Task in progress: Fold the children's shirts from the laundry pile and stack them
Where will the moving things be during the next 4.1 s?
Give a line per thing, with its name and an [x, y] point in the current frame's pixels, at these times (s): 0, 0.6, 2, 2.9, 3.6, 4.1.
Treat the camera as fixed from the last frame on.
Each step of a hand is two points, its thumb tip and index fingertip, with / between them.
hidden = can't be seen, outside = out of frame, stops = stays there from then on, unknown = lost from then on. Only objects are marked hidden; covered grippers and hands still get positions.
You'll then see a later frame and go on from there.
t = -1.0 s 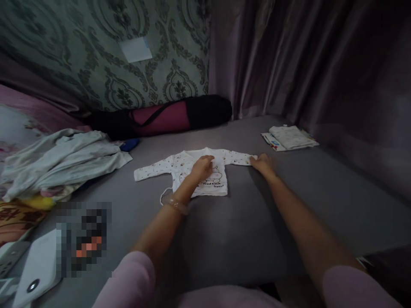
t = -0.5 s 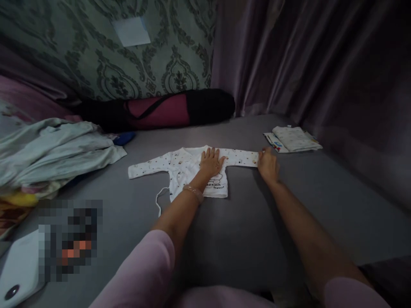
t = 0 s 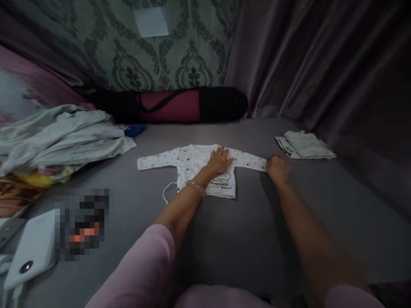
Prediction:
left hand: [232, 159]/[228, 151] [141, 157]/[137, 162] [137, 159]/[135, 160] [199, 156]/[192, 148] [197, 184]/[192, 170] [181, 200]/[168, 184]
right hand: [271, 163]/[271, 163] [180, 158]/[183, 150] [179, 159]/[182, 150] [209, 153]/[216, 145] [209, 178]/[211, 163] [221, 182]/[222, 169]

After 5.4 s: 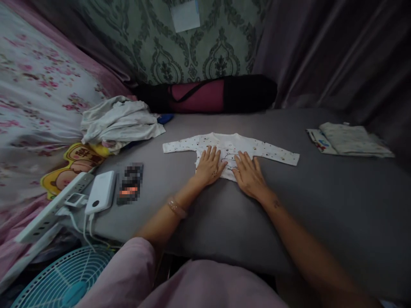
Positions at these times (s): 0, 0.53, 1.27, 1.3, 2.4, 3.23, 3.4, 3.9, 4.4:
left hand: [224, 164]/[220, 153] [220, 167]/[214, 155] [219, 159]/[212, 154] [220, 159]/[213, 153] [189, 157]/[190, 162] [201, 174]/[200, 166] [203, 175]/[201, 165] [203, 170]/[200, 168] [200, 172]/[199, 169]
right hand: [235, 170]/[236, 157] [238, 172]/[243, 159] [236, 158]/[238, 158] [236, 155]/[238, 153] [215, 147]/[218, 139] [208, 164]/[210, 155] stops

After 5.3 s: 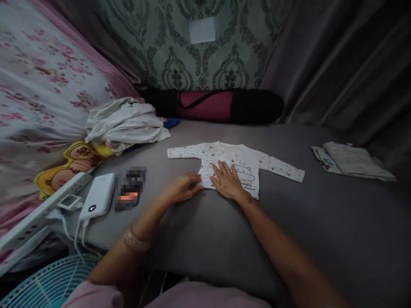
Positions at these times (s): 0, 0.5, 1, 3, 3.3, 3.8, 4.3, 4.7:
left hand: [202, 185]/[203, 182] [225, 174]/[216, 160] [249, 164]/[246, 155] unknown
right hand: [212, 176]/[213, 165] [238, 172]/[246, 163] [271, 163]/[272, 159] [255, 135]/[251, 140] [234, 141]/[232, 148] [272, 150]/[267, 147] [240, 154]/[245, 149] [239, 155]/[246, 150]

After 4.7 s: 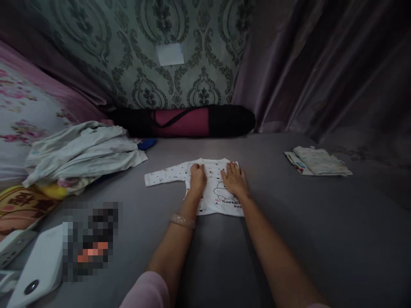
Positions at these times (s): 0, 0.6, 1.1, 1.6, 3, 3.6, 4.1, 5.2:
left hand: [200, 172]/[204, 168] [212, 173]/[210, 165] [212, 173]/[205, 165] [203, 170]/[199, 162] [149, 170]/[145, 172] unknown
right hand: [223, 171]/[228, 164] [215, 175]/[214, 166] [225, 170]/[231, 163] [223, 168]/[229, 160] [184, 174]/[186, 165] [227, 162]/[217, 164] [222, 165]/[221, 165] [202, 174]/[202, 165]

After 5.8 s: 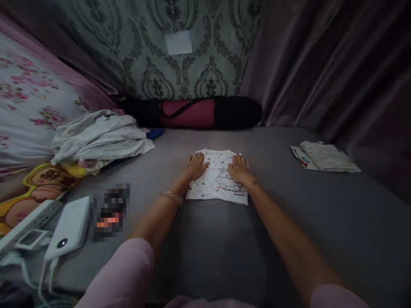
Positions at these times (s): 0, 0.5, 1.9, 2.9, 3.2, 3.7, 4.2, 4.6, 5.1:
white patterned baby shirt: [218, 176] [218, 176] [218, 176] [218, 176] [218, 174] [218, 192] [219, 177] stops
left hand: [208, 162]/[204, 155] [218, 159]/[214, 152] [207, 210]/[208, 193] [194, 195]/[193, 196] [189, 195]/[196, 194] [188, 212]/[190, 210] [195, 167]/[197, 165] [197, 163]/[198, 160] [203, 167]/[200, 162]
right hand: [229, 164]/[234, 156] [223, 159]/[224, 152] [225, 211]/[219, 196] [247, 200]/[233, 195] [249, 197]/[238, 193] [261, 216]/[249, 213] [245, 167]/[241, 162] [241, 166]/[239, 161] [237, 168]/[238, 161]

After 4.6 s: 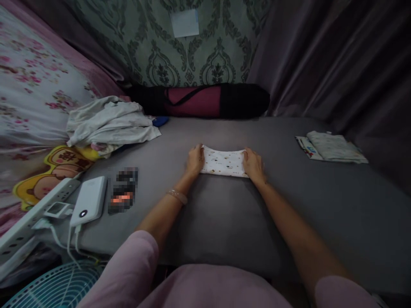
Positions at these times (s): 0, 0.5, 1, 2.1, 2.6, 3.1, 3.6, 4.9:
left hand: [202, 150]/[203, 147] [208, 153]/[205, 148] [217, 164]/[212, 155] [200, 161]/[201, 155] [194, 159]/[198, 155] [186, 156]/[190, 151] [191, 157]/[196, 151] [222, 162]/[220, 155]
right hand: [245, 153]/[243, 149] [241, 154]/[243, 148] [224, 165]/[226, 155] [214, 165]/[217, 155] [205, 163]/[206, 154] [193, 161]/[196, 151] [200, 162]/[202, 152] [240, 158]/[244, 156]

